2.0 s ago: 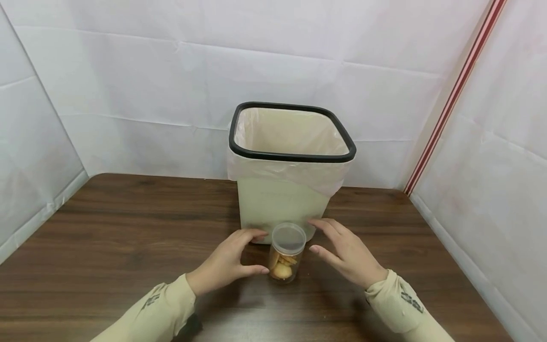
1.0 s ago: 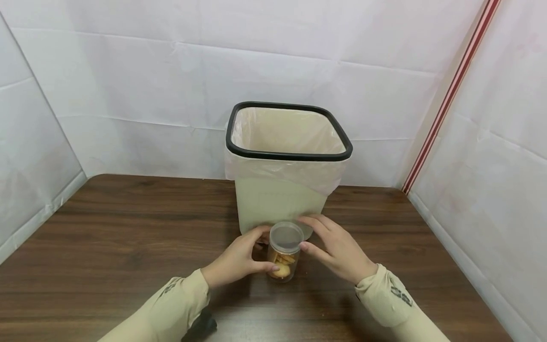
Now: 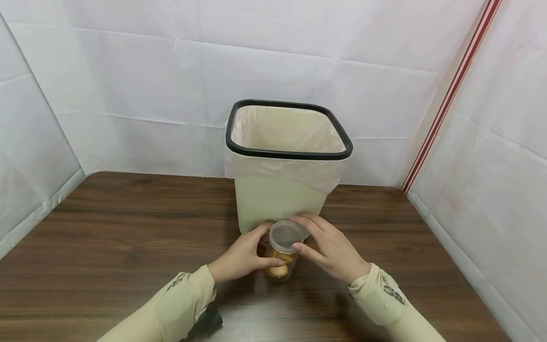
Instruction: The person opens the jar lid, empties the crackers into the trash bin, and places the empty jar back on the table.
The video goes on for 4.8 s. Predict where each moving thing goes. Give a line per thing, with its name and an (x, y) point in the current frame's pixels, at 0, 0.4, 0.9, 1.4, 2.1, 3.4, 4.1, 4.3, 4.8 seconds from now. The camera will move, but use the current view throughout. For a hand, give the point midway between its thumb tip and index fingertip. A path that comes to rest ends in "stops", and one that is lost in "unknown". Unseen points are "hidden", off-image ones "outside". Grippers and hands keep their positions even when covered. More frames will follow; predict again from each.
round translucent jar lid: (286, 235) (288, 235) (290, 238) (291, 240) (294, 242) (294, 243) stops
right hand: (285, 228) (285, 228) (285, 229) (283, 232) (281, 237) (282, 240) stops

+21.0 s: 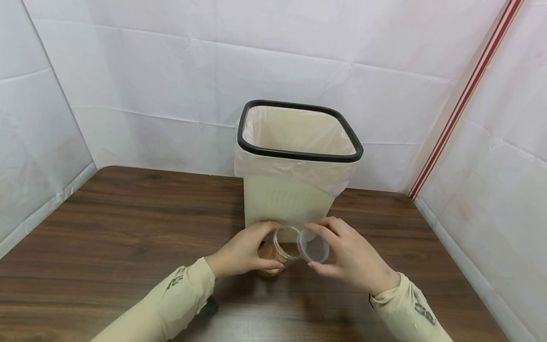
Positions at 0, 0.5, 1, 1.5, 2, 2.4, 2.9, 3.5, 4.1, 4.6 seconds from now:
round translucent jar lid: (314, 245) (316, 243) (319, 243) (324, 242) (330, 241) (337, 240) (344, 240) (346, 243) stops
left hand: (278, 243) (271, 239) (266, 239) stops
right hand: (301, 241) (304, 238) (306, 238) (311, 237) (317, 237) (324, 237) (333, 237) (335, 239) stops

